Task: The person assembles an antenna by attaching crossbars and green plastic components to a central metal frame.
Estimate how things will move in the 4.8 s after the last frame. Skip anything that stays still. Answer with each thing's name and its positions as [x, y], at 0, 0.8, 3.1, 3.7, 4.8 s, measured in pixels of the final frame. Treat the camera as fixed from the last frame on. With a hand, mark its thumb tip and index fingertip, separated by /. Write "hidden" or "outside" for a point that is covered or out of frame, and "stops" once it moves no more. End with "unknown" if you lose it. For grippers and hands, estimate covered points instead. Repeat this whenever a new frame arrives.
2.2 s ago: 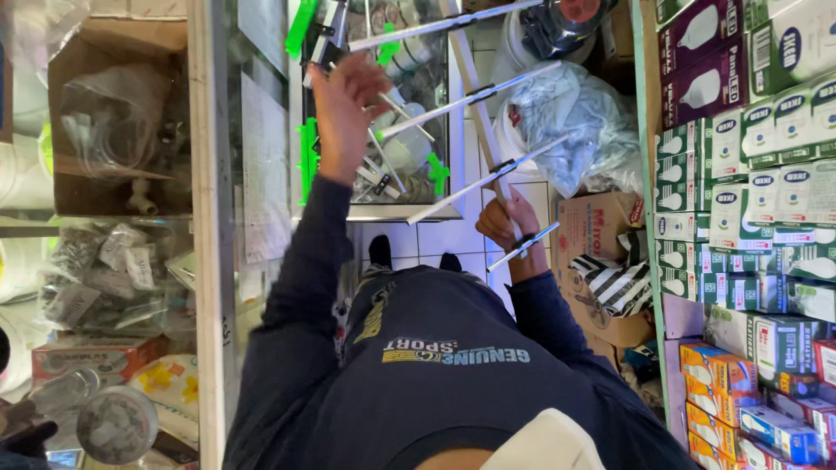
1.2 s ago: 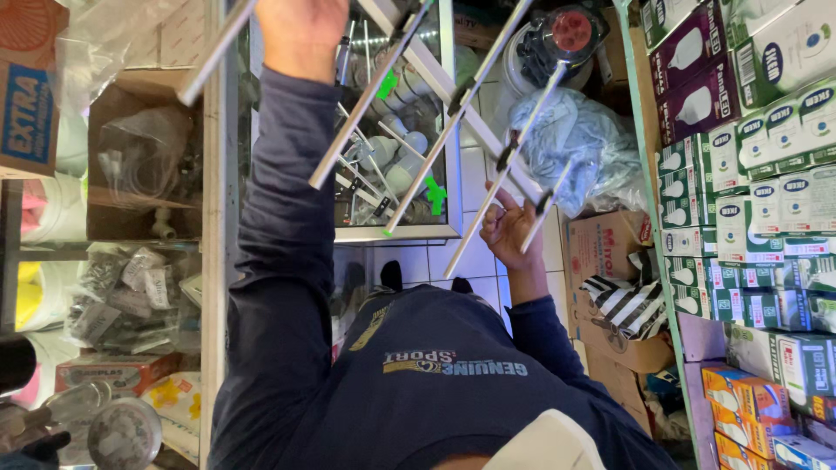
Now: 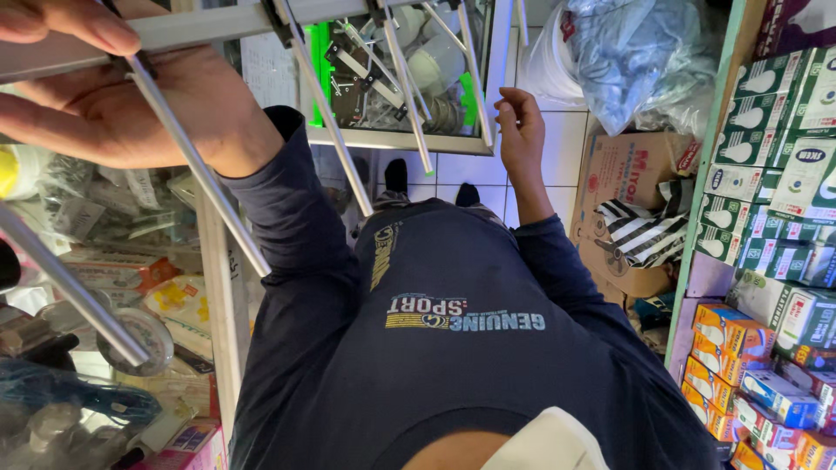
metal antenna with crossbars and green box: [137, 35] [296, 41] [507, 1] [432, 4] [387, 34]
left hand: [3, 118]/[65, 47] [293, 65]/[304, 23] [446, 166]/[463, 123] [427, 110]/[434, 72] [398, 5]/outside
right hand: [505, 104]/[503, 90] [582, 70]/[537, 31] unknown

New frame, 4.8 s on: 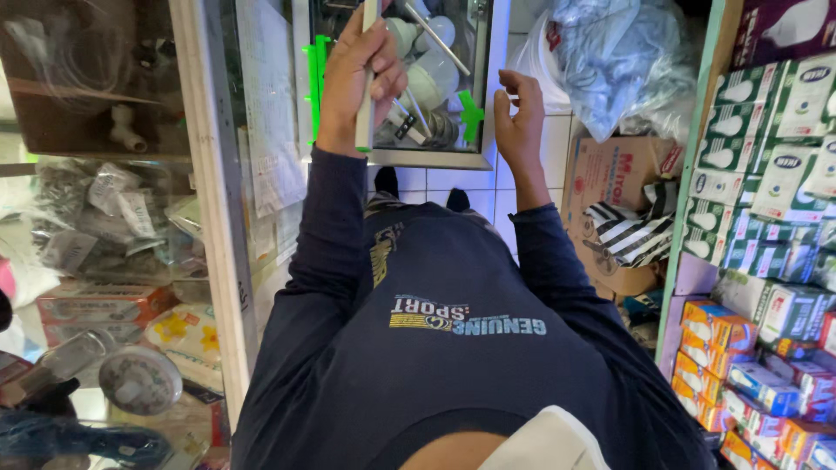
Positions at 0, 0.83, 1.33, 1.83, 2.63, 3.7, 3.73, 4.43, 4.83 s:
metal antenna with crossbars and green box: [368, 52] outside outside outside outside outside outside outside outside
left hand: [379, 25]/[389, 7] outside unknown
right hand: [501, 94]/[503, 76] [426, 62]/[423, 36] [429, 58]/[428, 33] [430, 8]/outside outside [576, 44]/[560, 20] [576, 46]/[557, 23] [521, 60]/[552, 27] [467, 84]/[488, 30]

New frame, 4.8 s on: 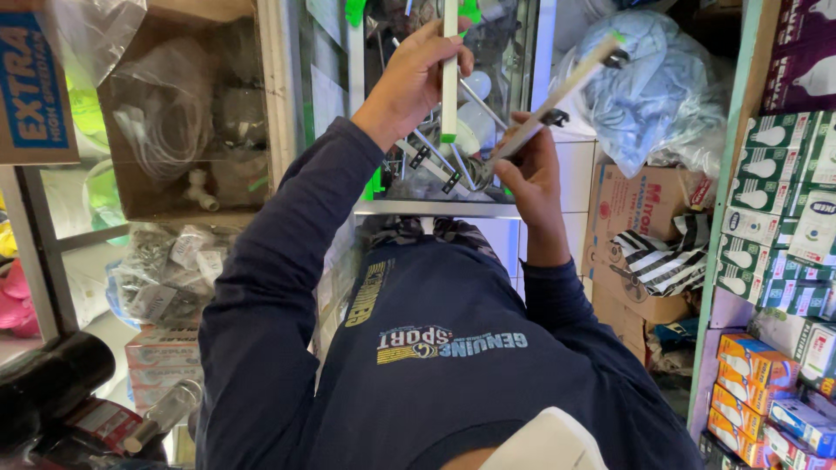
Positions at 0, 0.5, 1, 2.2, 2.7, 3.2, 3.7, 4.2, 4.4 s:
metal antenna with crossbars and green box: [449, 55] [440, 72] [421, 76] [428, 76] [434, 76] [442, 78] [443, 86] [428, 101] [430, 101]
short metal bar with black clips: [555, 101] [523, 86] [615, 95] [576, 62] [581, 42] [582, 35] [573, 38] [537, 97] [521, 71]
left hand: [454, 40]/[470, 25] [443, 43]/[458, 32] [422, 48]/[441, 39] [428, 52]/[448, 38] [431, 51]/[455, 39] [433, 53]/[461, 38] [436, 56]/[453, 54] [420, 43]/[435, 62] [423, 42]/[436, 60]
right hand: [499, 163]/[519, 113] [493, 147]/[508, 117] [571, 116]/[570, 98] [527, 61]/[549, 38] [532, 42]/[543, 32] [541, 45]/[546, 30] [523, 47]/[533, 35] [543, 71]/[551, 63] [518, 77]/[529, 69]

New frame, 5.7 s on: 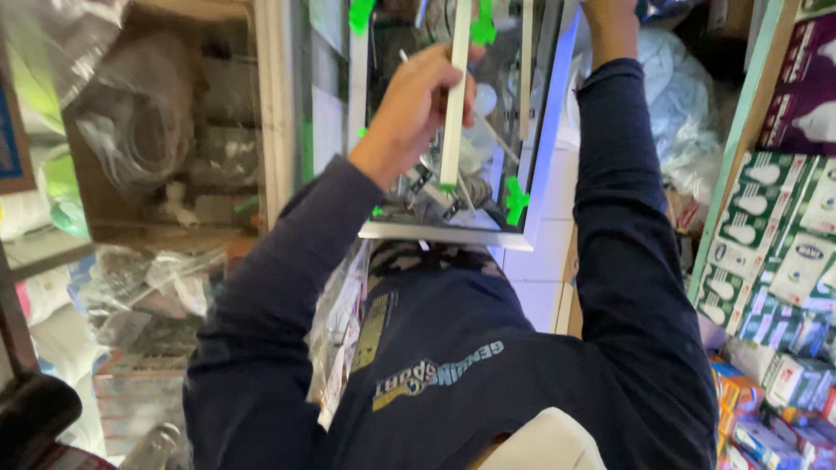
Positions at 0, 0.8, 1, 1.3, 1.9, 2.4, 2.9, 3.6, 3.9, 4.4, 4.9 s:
metal antenna with crossbars and green box: [457, 76] outside [462, 7] [458, 42] [443, 119] [441, 134] [449, 129] [453, 114] [445, 108] [436, 97] [429, 106]
green plastic bracket: [483, 23] [483, 23] [483, 23] [483, 23] hidden hidden hidden [477, 62] [507, 73] [583, 122] [562, 137]
left hand: [454, 72]/[481, 53] [449, 67]/[477, 47] [450, 70]/[479, 51] [449, 72]/[479, 55] [444, 69]/[454, 85] [437, 69]/[453, 94] [444, 64]/[457, 94] [450, 70]/[468, 79] [445, 53]/[472, 69] [437, 51]/[452, 77] [434, 53]/[451, 81]
right hand: [549, 4]/[554, 7] outside unknown

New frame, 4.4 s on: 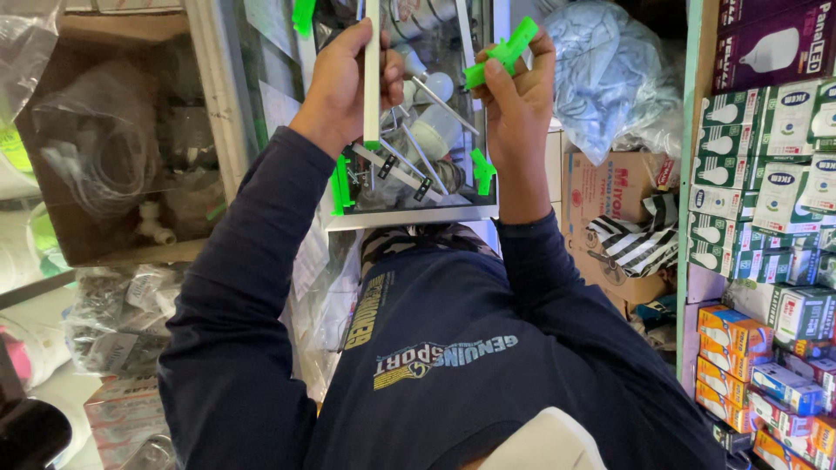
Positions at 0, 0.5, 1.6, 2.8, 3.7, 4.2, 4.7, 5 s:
metal antenna with crossbars and green box: [372, 65] [366, 74] [380, 74] [386, 70] [395, 75] stops
green plastic bracket: [502, 55] [486, 74] [439, 84] [444, 81] [448, 82] [447, 79] [441, 84] [441, 87]
left hand: [364, 20]/[383, 43] [360, 21]/[381, 46] [374, 31]/[396, 39] [376, 36]/[399, 26] [385, 37]/[396, 27] stops
right hand: [494, 67]/[525, 29] [481, 85]/[508, 48] [442, 94]/[444, 53] [438, 97]/[460, 37] [441, 97]/[460, 40] [442, 96]/[466, 34] [440, 98]/[450, 41] [440, 99]/[446, 45]

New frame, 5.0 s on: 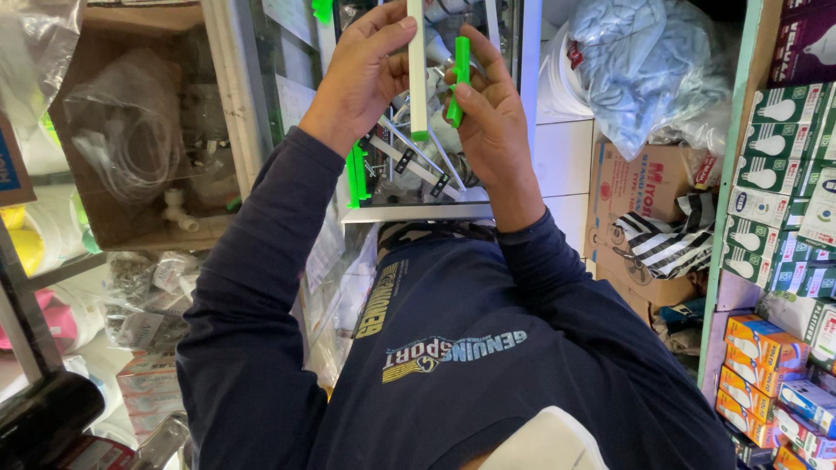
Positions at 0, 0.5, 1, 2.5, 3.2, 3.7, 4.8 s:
green plastic bracket: [460, 80] [458, 84] [467, 77] [463, 78] [459, 75] [456, 65] [441, 22]
right hand: [460, 91]/[470, 31] [464, 84]/[470, 34] [472, 85]/[469, 53] [475, 79]/[460, 35] [459, 91]/[460, 40] [448, 87]/[470, 32] [448, 46]/[457, 3]

